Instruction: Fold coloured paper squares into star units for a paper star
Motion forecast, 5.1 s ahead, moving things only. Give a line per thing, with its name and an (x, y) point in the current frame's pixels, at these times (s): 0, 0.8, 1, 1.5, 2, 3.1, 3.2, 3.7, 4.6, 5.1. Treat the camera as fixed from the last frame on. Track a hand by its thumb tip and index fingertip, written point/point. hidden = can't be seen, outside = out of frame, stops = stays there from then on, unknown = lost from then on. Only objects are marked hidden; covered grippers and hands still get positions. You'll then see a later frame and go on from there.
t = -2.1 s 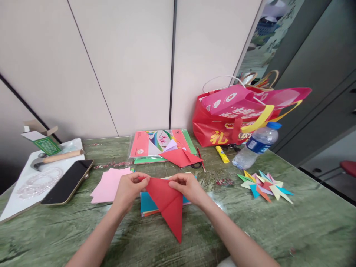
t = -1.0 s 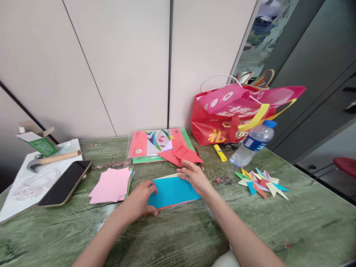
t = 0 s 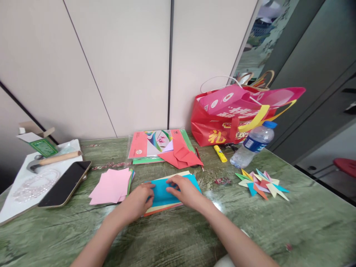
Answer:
blue paper sheet: (167, 190) (163, 182) (165, 180) (170, 195) (174, 203) (177, 218) (177, 217) (179, 213) (179, 208) (179, 208)
left hand: (153, 199)/(155, 206) (161, 182)/(145, 164) (161, 182)/(151, 164) (164, 184)/(162, 180) (162, 186)/(159, 172) (165, 189)/(157, 184) (166, 190)/(158, 185) (159, 193)/(159, 181) (160, 187)/(156, 180) (161, 187)/(157, 181)
right hand: (168, 189)/(165, 184) (168, 183)/(165, 183) (161, 196)/(160, 190) (161, 196)/(167, 182) (165, 191)/(166, 183) (159, 211)/(160, 193) (158, 207)/(162, 193) (164, 199)/(164, 185) (166, 195)/(166, 188) (166, 196)/(165, 190)

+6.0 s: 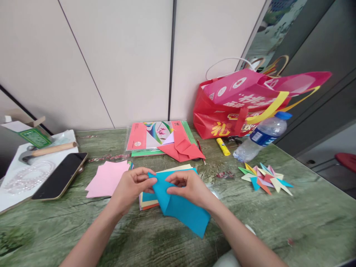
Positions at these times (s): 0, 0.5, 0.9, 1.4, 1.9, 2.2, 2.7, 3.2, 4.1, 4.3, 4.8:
left hand: (159, 179)/(156, 176) (156, 176)/(159, 176) (155, 177)/(158, 176) (154, 175)/(156, 175) (154, 175)/(154, 178) (154, 175)/(155, 177) (154, 175)/(155, 177) (155, 176)/(155, 178) (158, 177)/(158, 183) (156, 176)/(156, 180) (155, 178)/(152, 184)

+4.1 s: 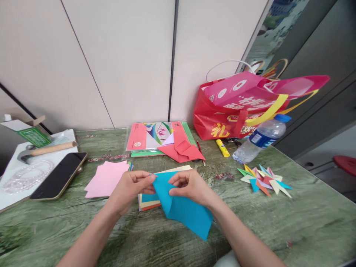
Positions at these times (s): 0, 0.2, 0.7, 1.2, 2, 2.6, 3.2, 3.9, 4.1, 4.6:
blue paper sheet: (182, 207) (183, 207) (183, 208) (183, 207) (183, 207) (183, 207) (182, 206) (182, 205) (182, 203) (181, 199)
left hand: (158, 177)/(158, 183) (156, 176)/(156, 180) (155, 178)/(152, 184) (154, 179)/(154, 179) (155, 180)/(155, 178) (158, 182)/(154, 190) (158, 181)/(153, 189) (168, 189)/(169, 185) (172, 189)/(171, 193) (173, 188)/(173, 194)
right hand: (168, 195)/(169, 186) (168, 195)/(168, 186) (168, 198)/(168, 188) (168, 196)/(169, 187) (168, 196)/(169, 186) (167, 196)/(168, 186) (167, 195)/(168, 185) (170, 190)/(170, 180) (170, 187)/(171, 177) (174, 180)/(175, 171)

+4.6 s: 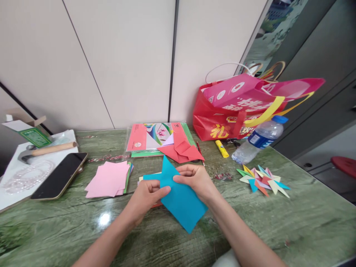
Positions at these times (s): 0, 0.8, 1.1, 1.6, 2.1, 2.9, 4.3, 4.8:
blue paper sheet: (181, 199) (177, 194) (174, 198) (177, 213) (176, 217) (169, 225) (165, 214) (171, 210)
left hand: (173, 187)/(173, 193) (170, 182)/(170, 191) (169, 183)/(168, 195) (173, 190)/(163, 203) (175, 193)/(159, 205) (174, 200)/(152, 202) (167, 190)/(154, 197) (164, 184)/(159, 195)
right hand: (174, 180)/(175, 171) (174, 177)/(177, 169) (173, 177)/(175, 169) (170, 186)/(169, 176) (168, 187)/(170, 179) (173, 190)/(172, 162) (169, 180)/(168, 177) (171, 177)/(174, 177)

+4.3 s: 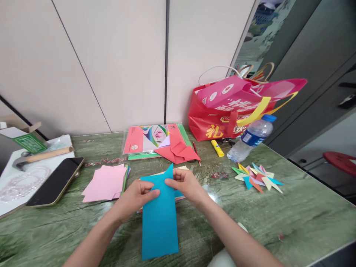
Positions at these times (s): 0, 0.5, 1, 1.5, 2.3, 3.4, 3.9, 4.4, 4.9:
blue paper sheet: (161, 215) (167, 211) (173, 190) (165, 204) (147, 166) (152, 196) (153, 198) (156, 197) (156, 197)
left hand: (163, 191)/(150, 199) (160, 185)/(155, 196) (156, 183)/(157, 188) (163, 185)/(163, 193) (141, 166)/(140, 160) (155, 190)/(159, 178) (157, 187)/(159, 186) (159, 188)/(161, 182) (159, 188)/(161, 181)
right hand: (164, 181)/(164, 178) (166, 179)/(170, 178) (181, 165)/(184, 166) (171, 171)/(173, 164) (165, 181)/(166, 179) (163, 186)/(164, 182) (162, 188)/(165, 170) (163, 185)/(168, 167) (164, 185)/(168, 168)

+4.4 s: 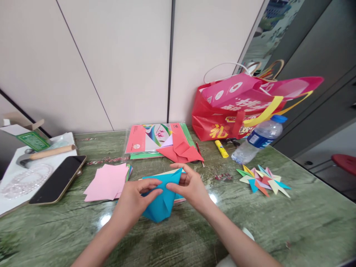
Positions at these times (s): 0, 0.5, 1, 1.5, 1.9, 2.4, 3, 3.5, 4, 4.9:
right hand: (167, 187)/(171, 168) (167, 187)/(171, 169) (175, 176)/(173, 172) (174, 177)/(174, 173) (176, 176)/(174, 172) (178, 173)/(177, 171) (179, 172)/(176, 169) (180, 171)/(177, 170) (175, 178)/(174, 174) (174, 179)/(178, 181)

